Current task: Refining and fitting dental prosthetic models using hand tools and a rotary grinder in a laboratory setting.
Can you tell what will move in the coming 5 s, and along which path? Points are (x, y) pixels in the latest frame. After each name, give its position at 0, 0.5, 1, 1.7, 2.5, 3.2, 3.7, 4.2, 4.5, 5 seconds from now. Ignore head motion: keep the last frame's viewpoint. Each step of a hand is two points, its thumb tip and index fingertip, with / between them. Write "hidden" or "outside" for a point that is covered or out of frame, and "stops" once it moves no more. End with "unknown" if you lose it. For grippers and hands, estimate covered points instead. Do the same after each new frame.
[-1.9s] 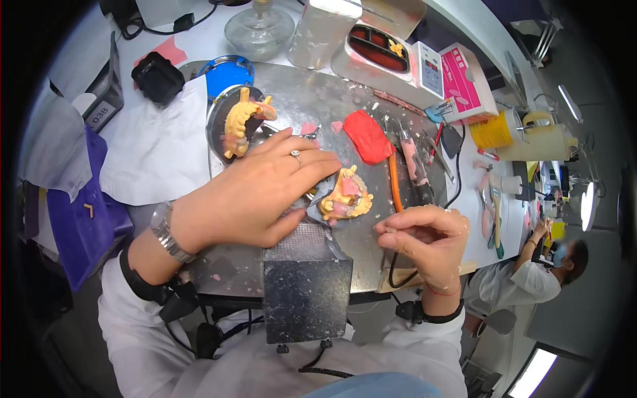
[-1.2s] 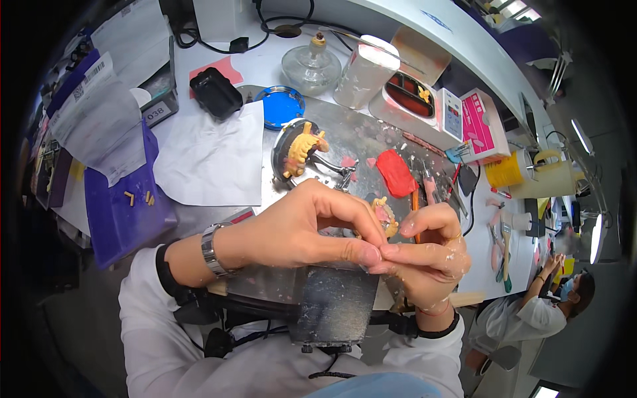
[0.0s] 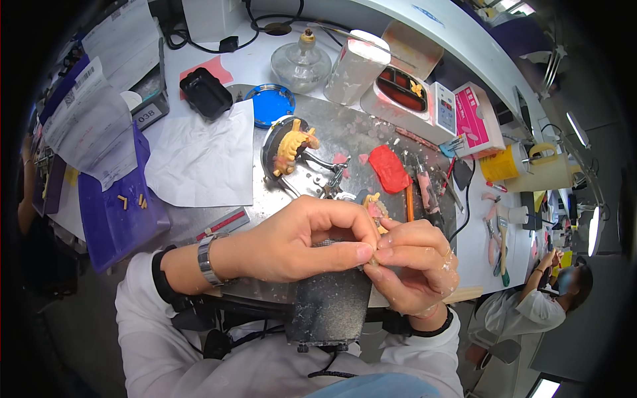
small artificial tooth: (373, 258) (376, 256) (381, 239) (367, 237) (370, 237) (367, 237) (366, 236) hidden hidden hidden
pink and black rotary grinder handpiece: (428, 193) (428, 193) (428, 193) (428, 193) (428, 193) (428, 193) (428, 193) (428, 193) (434, 201) (497, 252)
metal articulator with yellow dental models: (331, 179) (331, 179) (331, 179) (329, 193) (329, 193) (329, 192) (328, 191) (328, 185) stops
left hand: (363, 260)/(365, 260) (367, 253)/(370, 257) (359, 220)/(364, 202) (335, 244)/(365, 193) (336, 241)/(367, 195) (332, 242)/(365, 197) (332, 242)/(365, 197) (346, 241)/(366, 208) (357, 236)/(363, 226) (357, 232)/(364, 227)
right hand: (361, 264)/(377, 252) (364, 263)/(381, 248) (386, 249)/(390, 233) (376, 243)/(375, 226) (380, 240)/(376, 227) (380, 240)/(372, 228) (375, 241)/(372, 227) (417, 215)/(435, 194) (422, 206)/(435, 195) (474, 226)/(476, 210)

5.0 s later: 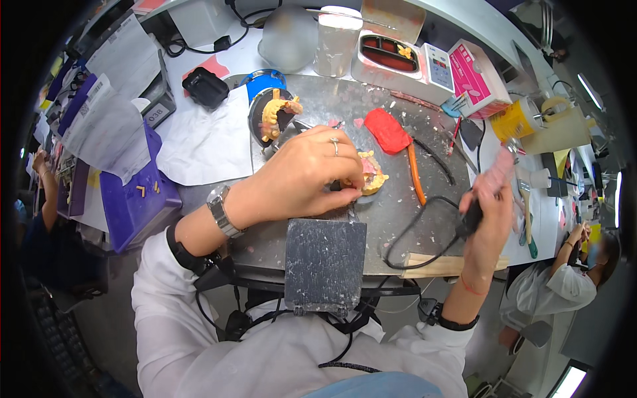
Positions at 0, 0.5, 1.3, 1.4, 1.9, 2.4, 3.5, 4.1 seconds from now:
small artificial tooth: hidden (340, 353) (328, 345) (329, 346) (333, 357) (335, 358) (331, 362) hidden
pink and black rotary grinder handpiece: (492, 184) (406, 378) (366, 355) (356, 350) (346, 353) (349, 353) (351, 353) (427, 295)
left hand: (353, 192)/(357, 184) (326, 360)/(330, 351) (324, 350)/(329, 340) (324, 350)/(326, 341) (321, 351)/(328, 350) (322, 353)/(329, 352) (328, 362)/(326, 356) (315, 347)/(307, 342)
right hand: (482, 179)/(485, 165) (367, 349)/(359, 346) (323, 355)/(356, 341) (312, 354)/(351, 339) (307, 359)/(347, 341) (310, 361)/(347, 339) (312, 357)/(345, 340) (388, 304)/(417, 291)

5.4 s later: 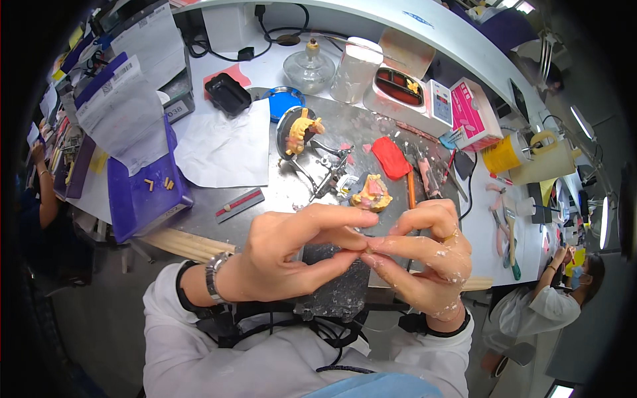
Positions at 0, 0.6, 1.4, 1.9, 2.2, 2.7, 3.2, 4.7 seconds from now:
small artificial tooth: (362, 251) (368, 214) (371, 219) (370, 217) (369, 218) (371, 221) (371, 220) hidden
left hand: (353, 254)/(364, 212) (348, 226)/(367, 171) (342, 225)/(365, 181) (344, 224)/(366, 181) (341, 224)/(364, 182) (343, 224)/(362, 184) (341, 224)/(363, 183) (292, 170)/(311, 101)
right hand: (371, 258)/(378, 243) (377, 219)/(376, 205) (383, 224)/(378, 210) (380, 221)/(379, 205) (381, 225)/(382, 210) (380, 227)/(379, 209) (380, 228)/(379, 209) (355, 223)/(376, 163)

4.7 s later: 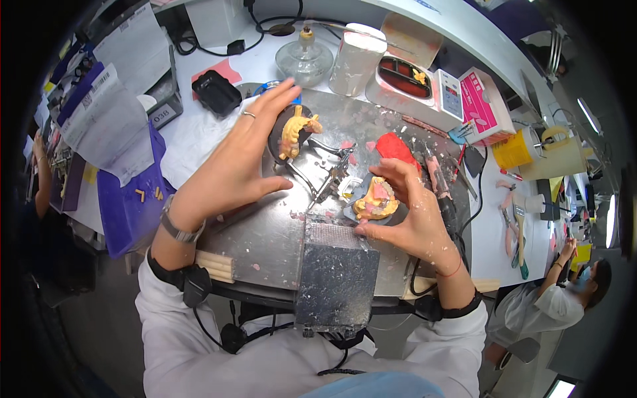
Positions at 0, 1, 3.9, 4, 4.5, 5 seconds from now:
metal articulator with yellow dental models: (333, 176) (384, 190) (349, 194) stops
left hand: (291, 176)/(309, 99) (329, 211)/(323, 149) (290, 179)/(319, 122) (290, 179)/(320, 122) (290, 178)/(312, 115) (284, 177)/(306, 113)
right hand: (361, 230)/(383, 164) (441, 145)/(422, 109) (390, 247)/(401, 204) (395, 243)/(399, 220) (402, 244)/(396, 231) (404, 243)/(399, 229)

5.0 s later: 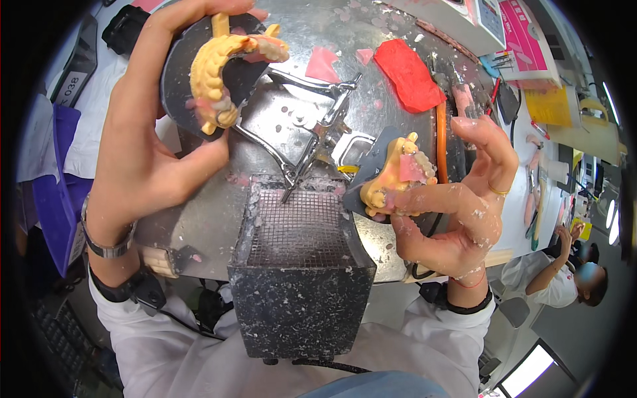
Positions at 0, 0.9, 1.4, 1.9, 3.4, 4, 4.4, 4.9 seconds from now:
small artificial tooth: (390, 209) hidden hidden (336, 392) outside outside outside (295, 395)
pink and black rotary grinder handpiece: (465, 107) (466, 123) (522, 161) outside (341, 380) (338, 379) (346, 375) (495, 131)
left hand: (202, 124)/(219, 6) (370, 204)/(391, 179) (384, 215)/(387, 200) (325, 391)/(322, 396) (309, 391)/outside (311, 395)/outside (313, 393)/outside (290, 392)/(281, 395)
right hand: (411, 215)/(406, 200) (463, 144)/(483, 126) (520, 178)/(515, 154) (347, 385)/(354, 393) outside/(330, 370) (292, 397)/(332, 371) (299, 397)/(341, 369) (483, 102)/(496, 91)

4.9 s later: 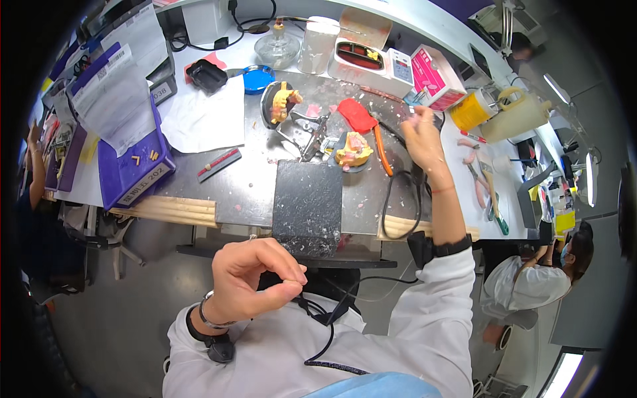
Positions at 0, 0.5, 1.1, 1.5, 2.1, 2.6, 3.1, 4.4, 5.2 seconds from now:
small artificial tooth: (301, 284) (296, 221) (366, 216) (356, 172) (358, 174) (358, 177) (357, 175) (355, 174) hidden
pink and black rotary grinder handpiece: (418, 134) (397, 130) stops
metal articulator with yellow dental models: (316, 136) (316, 136) (316, 136) (316, 136) (316, 133) hidden hidden hidden (304, 121)
left hand: (296, 286)/(289, 278) (292, 227)/(292, 220) (351, 220)/(343, 201) (296, 130)/(298, 72) (286, 123)/(299, 80) unknown
right hand: (402, 118)/(413, 111) (368, 176)/(370, 172) (361, 222)/(362, 200) (358, 178)/(360, 162) (358, 180)/(357, 163) (363, 181)/(361, 166) (365, 177)/(362, 167) (361, 176)/(359, 164) (392, 138)/(404, 127)

